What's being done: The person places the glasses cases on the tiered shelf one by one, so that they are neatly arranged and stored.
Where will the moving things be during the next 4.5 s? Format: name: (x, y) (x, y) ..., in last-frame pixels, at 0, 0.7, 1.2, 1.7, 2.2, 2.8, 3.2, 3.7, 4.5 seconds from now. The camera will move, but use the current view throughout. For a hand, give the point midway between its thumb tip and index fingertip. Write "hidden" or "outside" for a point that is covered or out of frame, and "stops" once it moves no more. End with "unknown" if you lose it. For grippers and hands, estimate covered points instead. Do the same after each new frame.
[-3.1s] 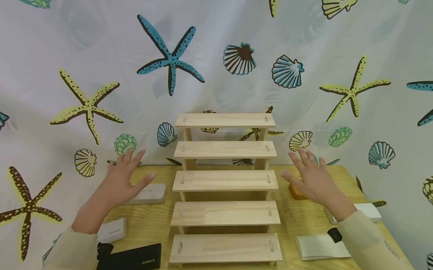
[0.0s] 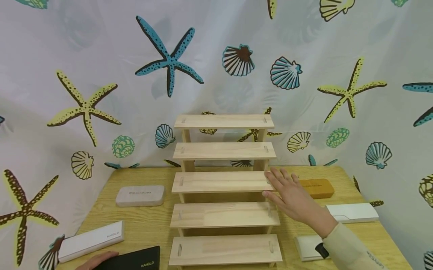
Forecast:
black rectangular glasses case: hidden (118, 244) (117, 209) (132, 182) (147, 159) (171, 143) (184, 137) (200, 132) (224, 124)

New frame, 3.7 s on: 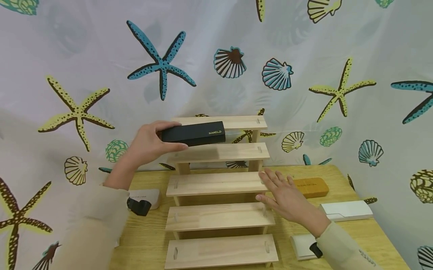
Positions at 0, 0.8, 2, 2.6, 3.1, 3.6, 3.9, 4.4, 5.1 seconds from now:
black rectangular glasses case: (193, 134) (217, 126) (239, 116) stops
left hand: (177, 136) (199, 127) (220, 118) (220, 118) (220, 118) (215, 112) (202, 109) (164, 122) (119, 164)

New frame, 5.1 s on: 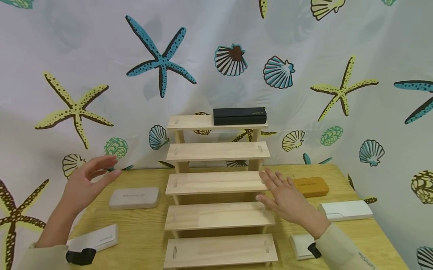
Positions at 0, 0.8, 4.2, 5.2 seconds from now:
white rectangular glasses case: (87, 243) (87, 243) (86, 241) (102, 204)
left hand: (118, 162) (79, 209) (81, 238) (87, 201)

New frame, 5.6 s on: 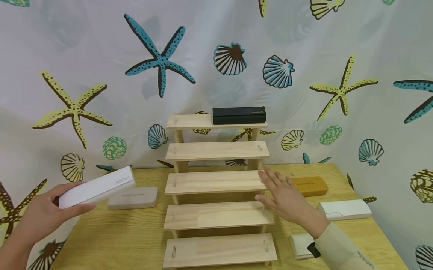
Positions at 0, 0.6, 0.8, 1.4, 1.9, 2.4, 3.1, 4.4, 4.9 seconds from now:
white rectangular glasses case: (97, 189) (114, 169) (122, 159) (135, 143) (146, 131) (158, 124) (173, 121) (182, 118) (185, 117)
left hand: (91, 186) (106, 168) (112, 160) (125, 146) (135, 136) (147, 129) (160, 124) (168, 121) (172, 119)

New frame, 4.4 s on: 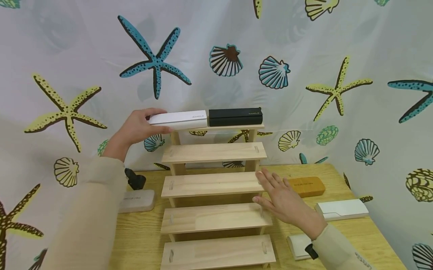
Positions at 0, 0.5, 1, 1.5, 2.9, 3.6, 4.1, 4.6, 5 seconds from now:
left hand: (164, 123) (168, 121) (169, 120) (162, 110) (122, 169) (120, 183) (121, 190) (120, 196) (119, 197)

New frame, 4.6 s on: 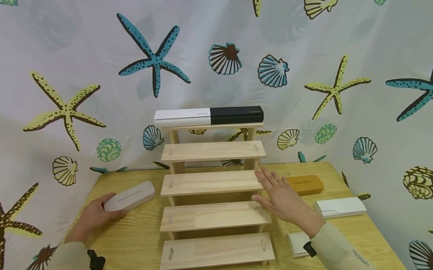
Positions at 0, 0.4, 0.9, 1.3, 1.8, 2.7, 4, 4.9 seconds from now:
pale gray rounded glasses case: (129, 197) (127, 197) (123, 189) (117, 177) (118, 164) (158, 149) (184, 148) (185, 148)
left hand: (119, 195) (118, 196) (114, 188) (107, 177) (105, 165) (141, 150) (165, 147) (167, 146)

